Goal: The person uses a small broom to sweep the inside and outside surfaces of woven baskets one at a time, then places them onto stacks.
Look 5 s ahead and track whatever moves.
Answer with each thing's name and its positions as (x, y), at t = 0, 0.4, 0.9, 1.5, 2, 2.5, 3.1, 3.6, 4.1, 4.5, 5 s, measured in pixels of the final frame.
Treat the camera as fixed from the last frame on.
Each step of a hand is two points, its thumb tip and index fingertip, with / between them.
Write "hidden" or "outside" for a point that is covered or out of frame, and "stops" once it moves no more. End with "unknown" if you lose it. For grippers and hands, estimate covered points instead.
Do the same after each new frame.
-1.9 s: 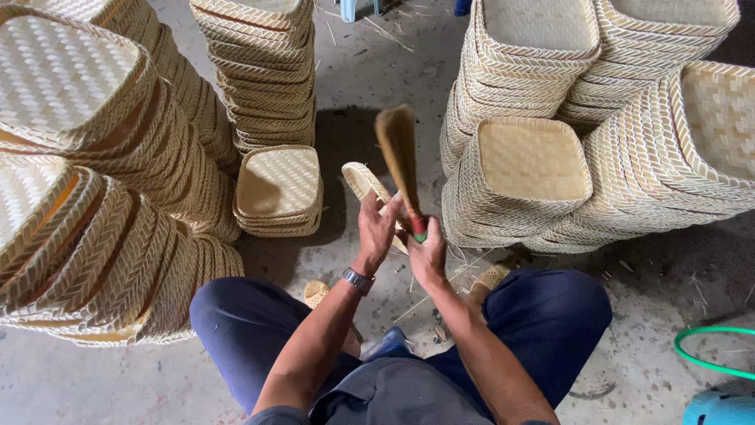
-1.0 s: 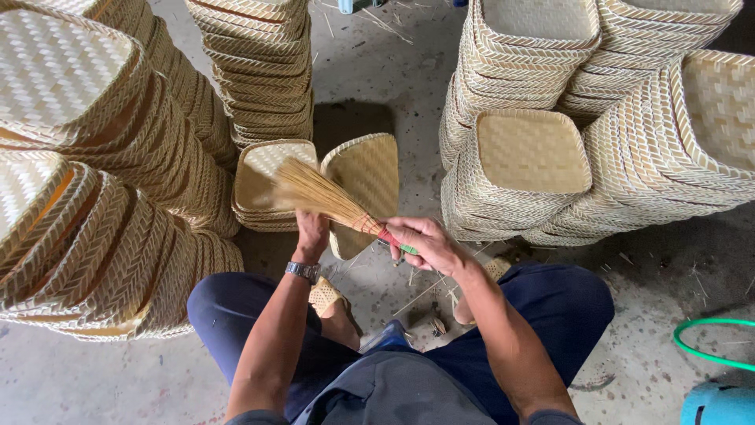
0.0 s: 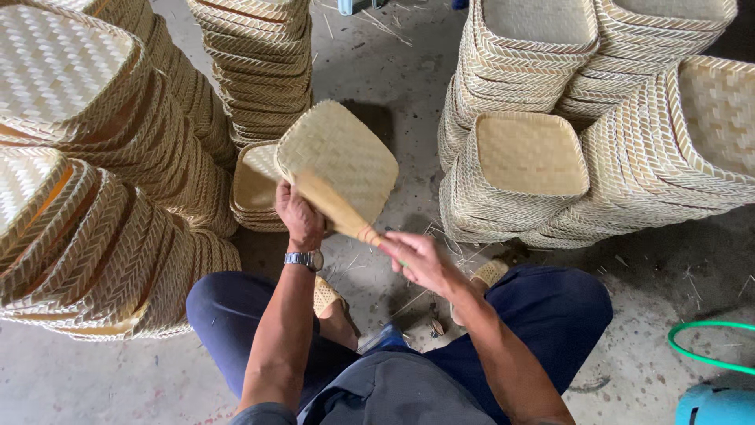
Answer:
small straw hand broom: (344, 216) (371, 174) (443, 150) (538, 125) (675, 124) (711, 153) (668, 140) (658, 144) (656, 143) stops
square woven bamboo basket: (339, 163) (366, 166) (350, 170) (401, 171) (486, 129) (540, 137) (533, 142) (549, 138) stops
left hand: (294, 180)/(296, 177) (307, 183)/(311, 179) (297, 180)/(304, 181) (347, 187)/(353, 168) (482, 214)/(497, 198) (555, 197)/(561, 194) (569, 193)/(566, 169) (531, 181)/(539, 178) (526, 183)/(538, 179) (529, 184)/(540, 174) (535, 185)/(532, 153)
right hand: (394, 245)/(384, 237) (416, 202)/(420, 175) (458, 216)/(466, 192) (526, 192)/(527, 177) (622, 189)/(634, 175) (648, 214)/(661, 204) (631, 206)/(644, 199) (622, 206)/(638, 200) stops

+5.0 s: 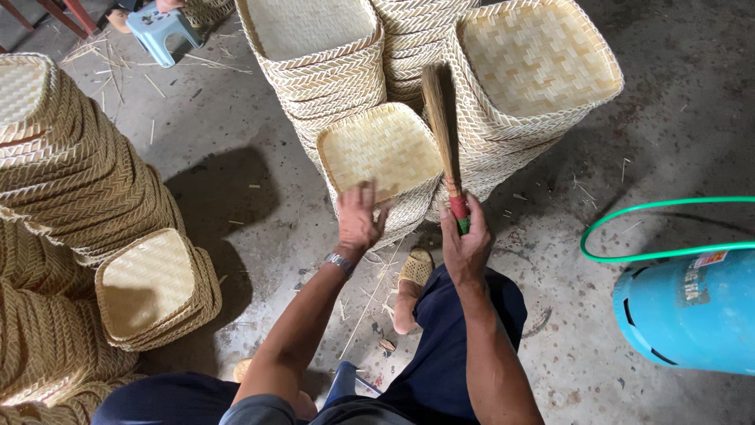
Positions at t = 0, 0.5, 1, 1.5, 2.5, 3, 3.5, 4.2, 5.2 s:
small straw hand broom: (446, 142) (484, 149) (465, 142) (468, 145) (268, 263) (128, 247) (144, 266) (157, 216) (223, 196)
square woven bamboo basket: (381, 155) (377, 154) (376, 155) (377, 153) (336, 188) stops
square woven bamboo basket: outside outside outside outside outside outside outside outside (198, 301)
left hand: (389, 205)/(372, 177) (310, 174)/(306, 169) (333, 168)/(334, 164) (332, 166)/(323, 170) (244, 297)/(277, 274) (145, 348)/(158, 336) outside (37, 338)/(33, 318) (122, 338)/(148, 329)
right hand: (446, 207)/(463, 192) (433, 195)/(435, 200) (422, 176)/(435, 185) (425, 176)/(432, 197) (284, 305)/(289, 297) (180, 297)/(187, 285) (191, 297)/(202, 282) (182, 269)/(189, 262) (238, 260)/(249, 250)

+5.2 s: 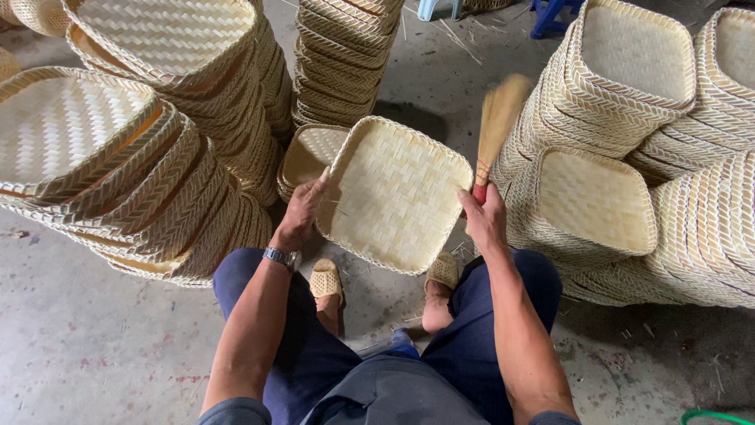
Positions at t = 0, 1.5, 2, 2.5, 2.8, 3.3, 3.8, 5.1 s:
small straw hand broom: (495, 136) (336, 179) (478, 159) (400, 187) (419, 176) (354, 200) (440, 164) (496, 122)
square woven bamboo basket: (393, 195) (381, 195) (392, 213) (381, 215) (372, 207) (374, 183) (370, 189) (367, 145)
left hand: (324, 177)/(334, 185) (332, 188)/(335, 195) (330, 187)/(320, 175) (384, 205)/(386, 198) (361, 213)/(366, 197) (347, 205)/(349, 189) (330, 197)/(337, 174) (357, 193)/(353, 176)
right hand: (458, 190)/(468, 189) (388, 215)/(390, 200) (455, 204)/(461, 205) (401, 243)/(409, 236) (459, 215)/(452, 195) (415, 238)/(392, 221) (463, 197)/(462, 181) (457, 200)/(454, 188)

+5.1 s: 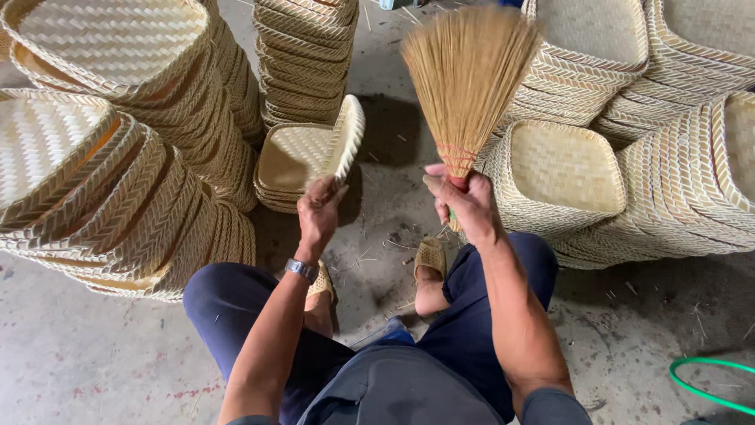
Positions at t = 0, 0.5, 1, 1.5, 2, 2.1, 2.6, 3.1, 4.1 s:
small straw hand broom: (464, 106) (440, 141) (448, 172) (584, 186) (575, 180) (573, 179) (564, 183) (543, 179) (491, 194)
square woven bamboo basket: (344, 142) (409, 141) (473, 141) (575, 174) (573, 170) (572, 169) (567, 167) (570, 172) (565, 167)
left hand: (340, 190)/(334, 173) (404, 226)/(418, 200) (439, 222)/(459, 201) (370, 274)/(373, 258) (354, 292)/(358, 275) (354, 292)/(356, 276) (349, 297)/(351, 281) (347, 296)/(349, 282) (346, 299)/(346, 285)
right hand: (434, 184)/(432, 174) (453, 199)/(461, 192) (503, 196)/(503, 198) (596, 231)/(610, 229) (585, 225)/(600, 224) (583, 223)/(598, 222) (583, 220)/(591, 212) (550, 219)/(559, 221) (543, 213)/(540, 211)

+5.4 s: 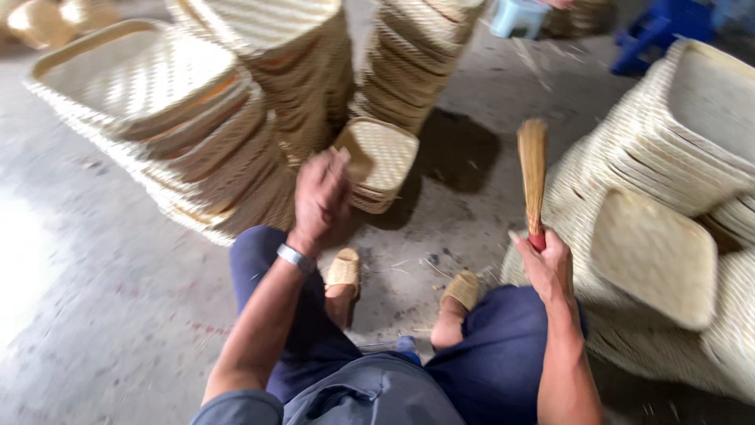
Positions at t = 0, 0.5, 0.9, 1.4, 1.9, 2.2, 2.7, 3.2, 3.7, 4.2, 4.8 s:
small straw hand broom: (533, 183) (475, 200) (477, 197) (479, 122) (430, 212) (416, 165) (563, 134) (491, 166) (461, 174) (408, 174) (463, 180)
square woven bamboo basket: (136, 71) (151, 66) (125, 46) (394, 136) (425, 143) (445, 172) (429, 196) (433, 207) (422, 206) (413, 185) (407, 175)
left hand: (342, 188)/(343, 162) (108, 100)/(96, 101) (40, 32)/(4, 6) (326, 151)/(321, 120) (364, 151)/(362, 126) (388, 170)/(386, 149) (361, 171)/(370, 153) (435, 185)/(430, 181) (392, 185)/(398, 179) (379, 171)/(384, 163) (361, 168)/(367, 159)
right hand: (514, 238)/(529, 244) (486, 244)/(504, 250) (486, 243)/(494, 232) (498, 170)/(507, 152) (465, 243)/(464, 244) (441, 212)/(445, 209) (527, 197)/(530, 196) (464, 225)/(473, 219) (488, 226)/(491, 203) (458, 235)/(452, 209) (482, 219)/(476, 208)

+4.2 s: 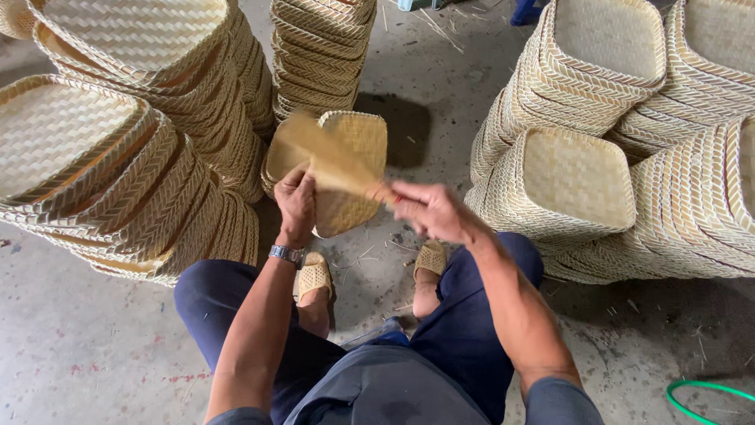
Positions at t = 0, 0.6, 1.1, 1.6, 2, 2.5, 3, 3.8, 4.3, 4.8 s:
small straw hand broom: (339, 163) (394, 156) (446, 98) (529, 97) (683, 136) (623, 153) (534, 183) (525, 171) (526, 170) (537, 173)
square woven bamboo basket: (349, 174) (339, 165) (369, 156) (438, 133) (577, 160) (581, 179) (585, 179) (586, 176) (575, 176) (579, 179)
left hand: (313, 170)/(316, 161) (294, 172)/(298, 161) (393, 214)/(404, 199) (443, 227)/(454, 199) (382, 244)/(383, 229) (380, 272)/(380, 259) (369, 287)/(369, 273) (363, 292)/(364, 280) (367, 289)/(366, 276) (491, 209)/(484, 196)
right hand: (401, 207)/(390, 185) (422, 186)/(415, 178) (438, 183)/(449, 174) (510, 166)/(519, 175) (649, 200)/(656, 204) (618, 210)/(628, 210) (568, 228)/(571, 220) (568, 215)/(572, 209) (560, 221)/(568, 211) (559, 220)/(569, 216)

